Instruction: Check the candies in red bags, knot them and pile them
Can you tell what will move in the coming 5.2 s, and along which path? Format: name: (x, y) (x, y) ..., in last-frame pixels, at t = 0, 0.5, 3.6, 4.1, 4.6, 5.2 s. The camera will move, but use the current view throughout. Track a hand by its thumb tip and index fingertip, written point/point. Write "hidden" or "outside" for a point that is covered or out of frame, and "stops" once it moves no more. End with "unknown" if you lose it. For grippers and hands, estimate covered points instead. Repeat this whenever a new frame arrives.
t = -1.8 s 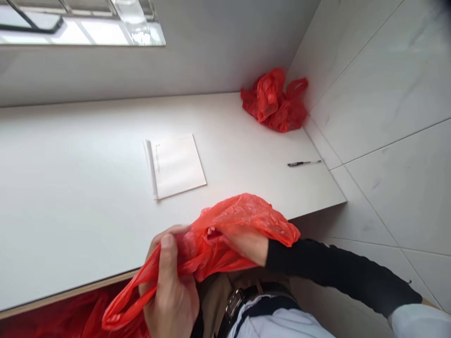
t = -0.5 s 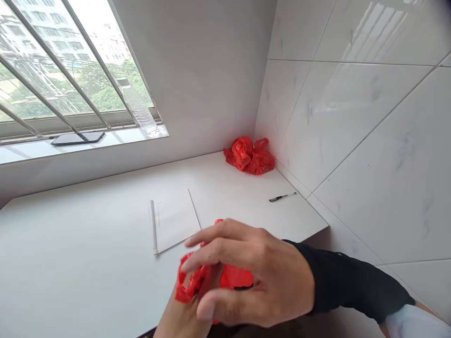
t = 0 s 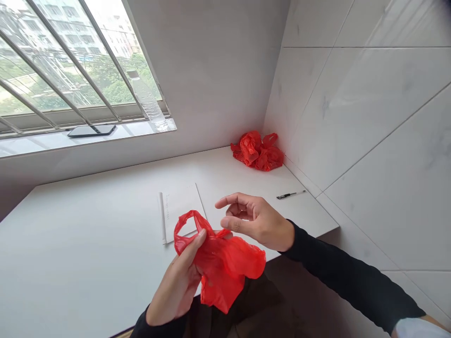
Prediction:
red plastic candy bag: (250, 146) (250, 146) (242, 148) (213, 228) (214, 252) (208, 260)
left hand: (212, 230)/(220, 243) (223, 246)/(214, 246) (187, 206)/(180, 207) (205, 238)/(202, 230) (187, 249)/(187, 244) (167, 259)/(165, 253)
right hand: (222, 228)/(218, 210) (218, 237)/(207, 227) (241, 151)/(247, 147) (219, 237)/(217, 228) (241, 228)/(238, 227) (240, 220)/(242, 219)

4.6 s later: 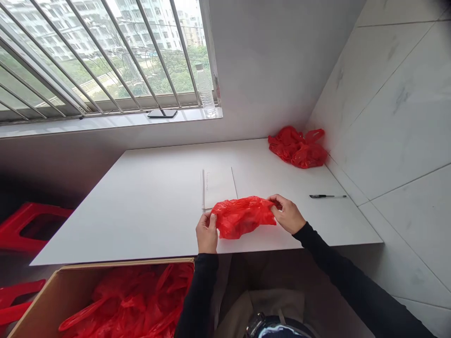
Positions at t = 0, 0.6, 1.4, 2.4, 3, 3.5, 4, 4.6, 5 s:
red plastic candy bag: (242, 217) (240, 219) (236, 213) (230, 229) (238, 227) (235, 226) (238, 225) (241, 222) (242, 225)
left hand: (220, 211)/(220, 208) (207, 212)/(205, 208) (214, 218)/(213, 222) (197, 218)/(213, 216) (211, 220)/(216, 220) (206, 216)/(213, 212) (220, 218)/(208, 206) (207, 215)/(208, 224) (222, 200)/(225, 203)
right hand: (267, 207)/(264, 206) (268, 198)/(270, 199) (257, 229)/(243, 224) (248, 213)/(245, 200) (255, 221)/(254, 223) (251, 233)/(238, 221) (259, 224)/(249, 217) (285, 194)/(283, 190) (267, 196)/(261, 193)

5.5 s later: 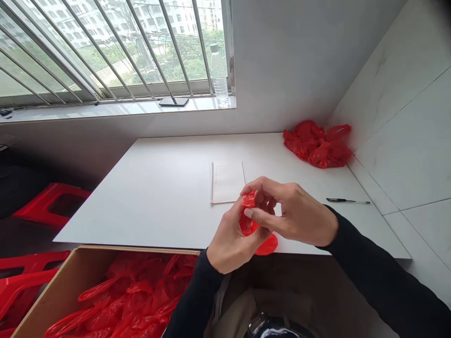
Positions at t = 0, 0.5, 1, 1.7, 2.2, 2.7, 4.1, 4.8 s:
red plastic candy bag: (258, 228) (244, 231) (250, 232) (250, 237) (187, 280) (137, 315) hidden hidden
red plastic candy bag: (333, 151) (333, 151) (333, 151) (333, 151) hidden hidden (310, 159) (256, 208)
left hand: (273, 220)/(270, 211) (236, 197)/(247, 198) (237, 215)/(243, 204) (219, 232)/(224, 221) (149, 311)/(155, 297) (142, 268)/(134, 270) unknown
right hand: (253, 212)/(243, 200) (254, 214)/(249, 214) (244, 206)/(235, 206) (264, 218)/(264, 217) (257, 251)/(252, 233) (258, 251)/(258, 244) (297, 166)/(302, 161) (270, 205)/(267, 201)

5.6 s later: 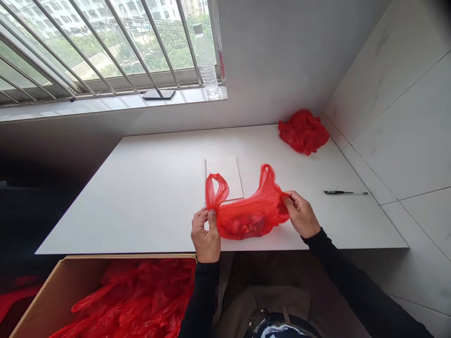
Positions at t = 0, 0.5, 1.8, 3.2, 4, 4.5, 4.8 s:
red plastic candy bag: (249, 215) (250, 217) (244, 234) (243, 228) (242, 236) (242, 235) (249, 240)
left hand: (214, 213)/(217, 210) (217, 210)/(219, 214) (225, 231)/(212, 215) (203, 211)/(223, 226) (239, 208)/(248, 224) (240, 223)/(242, 214) (234, 219)/(239, 204)
right hand: (282, 198)/(278, 200) (285, 195)/(282, 193) (259, 236)/(245, 226) (276, 212)/(271, 208) (249, 198)/(245, 200) (244, 201)/(234, 205) (240, 212)/(233, 211)

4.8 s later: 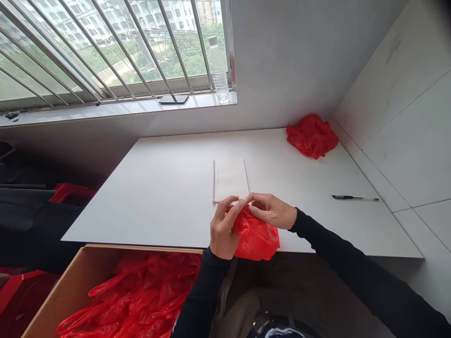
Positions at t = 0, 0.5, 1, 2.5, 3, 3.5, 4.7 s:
red plastic candy bag: (255, 236) (247, 231) (250, 239) outside stops
red plastic candy bag: hidden hidden hidden hidden (312, 140) (306, 152) (271, 222)
left hand: (241, 215)/(247, 201) (216, 233)/(218, 220) (231, 236)/(226, 236) (169, 289)/(167, 285) (226, 208)/(225, 202) (230, 201)/(228, 198) (246, 222)/(248, 215)
right hand: (247, 208)/(240, 208) (275, 206)/(274, 210) (253, 242)/(249, 235) (318, 161)/(320, 151) (305, 144)/(311, 137) (301, 160)/(303, 155) (290, 219)/(293, 205)

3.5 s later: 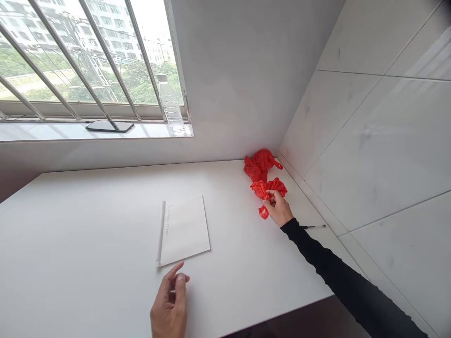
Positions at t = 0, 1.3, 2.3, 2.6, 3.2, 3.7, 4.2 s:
red plastic candy bag: (268, 191) (243, 299) (226, 327) (216, 329) (211, 328) (221, 315) (217, 334)
left hand: (187, 275)/(184, 265) (208, 312)/(211, 295) outside outside outside outside outside
right hand: (265, 200)/(266, 194) (264, 287)/(265, 261) outside (251, 328)/(234, 319) (231, 333)/(227, 337) (253, 294)/(242, 260) unknown

